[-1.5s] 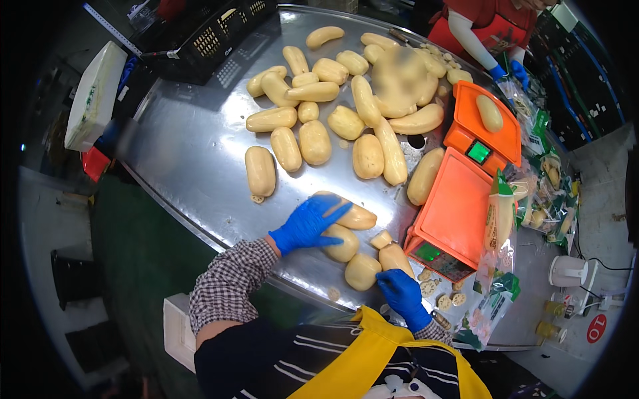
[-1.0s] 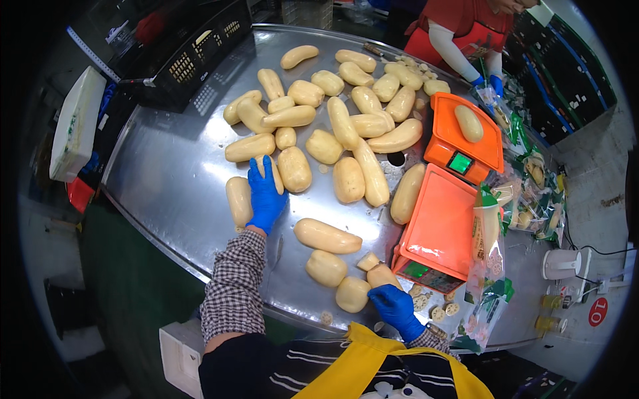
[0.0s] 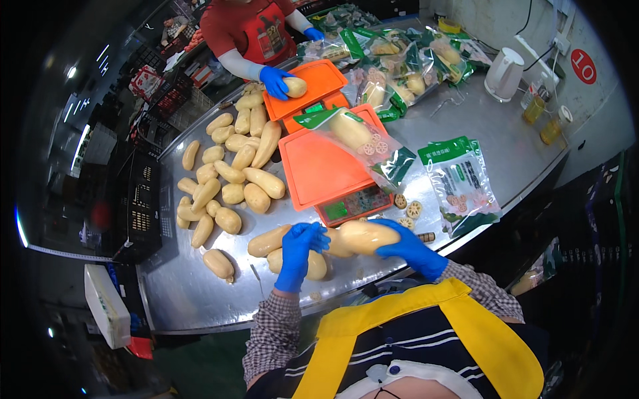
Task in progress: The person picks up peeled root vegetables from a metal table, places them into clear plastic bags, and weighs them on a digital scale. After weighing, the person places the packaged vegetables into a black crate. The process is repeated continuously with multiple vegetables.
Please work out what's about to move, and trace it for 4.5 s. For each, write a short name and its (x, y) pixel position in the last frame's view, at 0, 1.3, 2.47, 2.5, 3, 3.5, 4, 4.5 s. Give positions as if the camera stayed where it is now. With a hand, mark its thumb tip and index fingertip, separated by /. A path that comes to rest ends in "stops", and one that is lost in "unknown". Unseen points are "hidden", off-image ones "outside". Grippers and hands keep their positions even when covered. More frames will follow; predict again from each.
plump peeled lotus root: (368, 237) (387, 176) (339, 163) (337, 163) (317, 153) (324, 141) hidden hidden
green-trimmed plastic bag with lotus root: (357, 143) (346, 144) (347, 157) (345, 157) (344, 157) (342, 140) (515, 272) (531, 276)
left hand: (315, 224)/(321, 229) (362, 172)/(369, 190) (359, 195)/(366, 209) (359, 196)/(366, 210) (356, 199)/(365, 213) (349, 143)/(364, 158) (515, 267)/(521, 263) (538, 269)/(522, 288)
right hand: (379, 251)/(372, 222) (381, 174)/(380, 163) (368, 197)/(356, 169) (368, 199)/(355, 171) (346, 186)/(336, 170) (452, 263)/(455, 253) (518, 291)/(551, 268) (531, 301)/(532, 300)

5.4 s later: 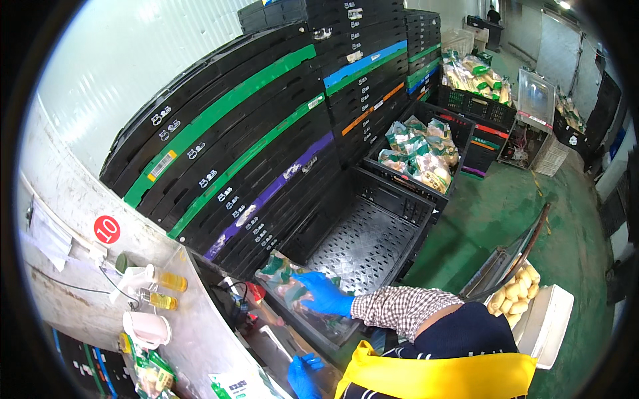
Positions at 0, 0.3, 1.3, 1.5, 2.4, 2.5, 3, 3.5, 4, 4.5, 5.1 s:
left hand: (296, 357)/(309, 356) (292, 383)/(304, 380) (298, 398)/(289, 395) outside/(291, 397) outside outside outside unknown
right hand: (303, 298)/(297, 275) (277, 358)/(259, 337) (260, 398)/(246, 371) outside/(244, 376) outside outside outside outside outside outside outside

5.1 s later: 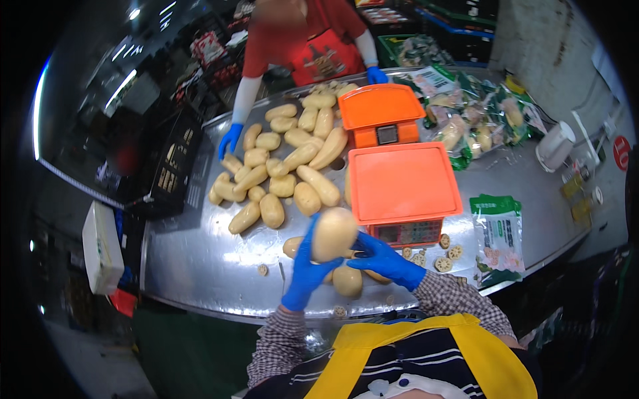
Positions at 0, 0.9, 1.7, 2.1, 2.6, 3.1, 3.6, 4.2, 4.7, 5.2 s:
thick peeled lotus root with a knob: (333, 234) (495, 250) (541, 297) (543, 296) (521, 279) (521, 272) (490, 209) (411, 187) (414, 177) (401, 181)
green-trimmed clear plastic bag: (497, 239) (497, 239) (497, 239) (501, 238) (508, 237) (518, 223) (480, 198) (406, 196) (419, 196) (413, 196)
left hand: (344, 257)/(321, 220) (455, 264)/(455, 248) (478, 274)/(479, 267) (483, 270)/(480, 267) (497, 241)/(497, 239) (515, 259)/(519, 255) (499, 245)/(504, 238) (421, 230)/(425, 240) (426, 237)/(428, 243) (357, 283)/(356, 282)
right hand: (354, 259)/(349, 236) (467, 251)/(473, 228) (527, 289)/(524, 274) (538, 308)/(529, 291) (515, 285)/(499, 276) (510, 275)/(505, 261) (492, 235)/(484, 224) (421, 208)/(419, 193) (425, 191)/(423, 178) (440, 244)/(438, 238)

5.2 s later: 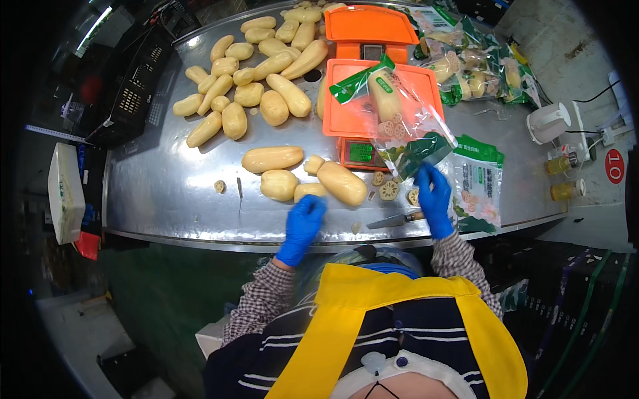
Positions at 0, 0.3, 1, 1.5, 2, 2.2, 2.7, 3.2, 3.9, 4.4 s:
thick peeled lotus root with a knob: (385, 98) (385, 98) (385, 98) (408, 88) (402, 89) (392, 94) (392, 97) hidden hidden hidden
green-trimmed clear plastic bag: (394, 118) (394, 118) (393, 114) (415, 114) (387, 109) (382, 116) (382, 116) (479, 157) (463, 306) (482, 305)
tapered peeled lotus root: (341, 184) (342, 183) (442, 179) (432, 151) (391, 114) (383, 119) (373, 101) (455, 146) (466, 319) (470, 315)
left hand: (323, 204)/(322, 204) (315, 179)/(314, 177) (362, 107)/(365, 113) (397, 82)/(392, 93) (396, 145)/(390, 160) (391, 154)/(385, 168) (374, 149)/(382, 178) (499, 156)/(496, 166) (505, 275)/(495, 286) (422, 225)/(421, 227)
right hand: (420, 174)/(418, 167) (353, 208)/(361, 168) (456, 195)/(445, 182) (452, 158)/(427, 152) (409, 147)/(401, 137) (387, 154)/(389, 140) (399, 165)/(401, 152) (481, 264)/(500, 251) (476, 318)/(476, 314) (508, 305)/(517, 301)

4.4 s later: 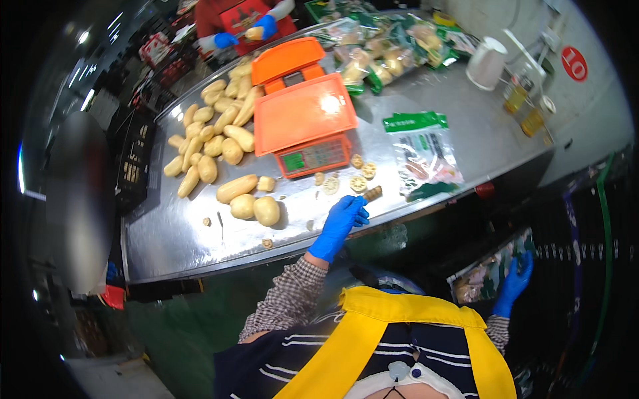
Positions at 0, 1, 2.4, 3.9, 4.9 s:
long peeled lotus root: (189, 182) (195, 176) (312, 157) (476, 188) (439, 164)
green-trimmed clear plastic bag: (422, 155) (422, 155) (422, 155) (421, 150) (416, 96)
left hand: (362, 200)/(366, 204) (200, 188)/(185, 171) (279, 157)/(310, 157) (424, 180)/(422, 175) (441, 150)/(444, 138)
right hand: (514, 260)/(525, 252) (313, 197)/(310, 187) (310, 185)/(322, 146) (470, 198)/(465, 189) (446, 164)/(432, 159)

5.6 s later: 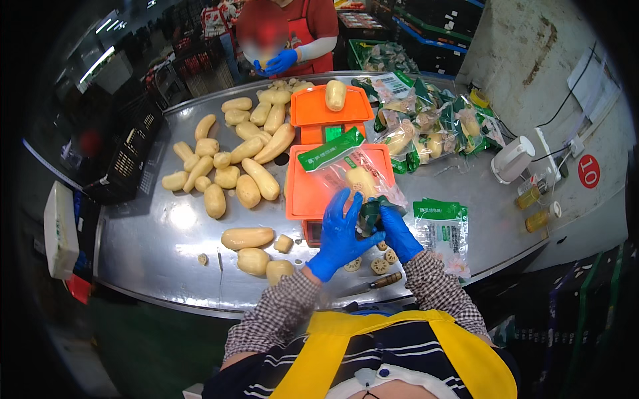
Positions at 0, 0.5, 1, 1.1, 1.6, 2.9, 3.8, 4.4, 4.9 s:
long peeled lotus root: (363, 187) (354, 183) (355, 178) (357, 177) (351, 163) (344, 167) stops
short peeled lotus root: (176, 181) (176, 181) (176, 181) (176, 181) (176, 181) (176, 181) (169, 190) (220, 222) (213, 252)
left hand: (382, 230)/(366, 194) (371, 234)/(348, 204) (358, 217)/(368, 231) (361, 219)/(373, 229) (358, 228)/(360, 240) (207, 198)/(192, 197) (169, 192)/(170, 187) (215, 222)/(221, 206) (218, 250)/(211, 243)
right hand: (377, 201)/(368, 204) (373, 208)/(369, 208) (372, 210)/(370, 203) (371, 210)/(369, 201) (372, 201)/(369, 193) (358, 283)/(352, 278) (350, 290)/(352, 287) (340, 288)/(342, 284) (321, 277)/(320, 272)

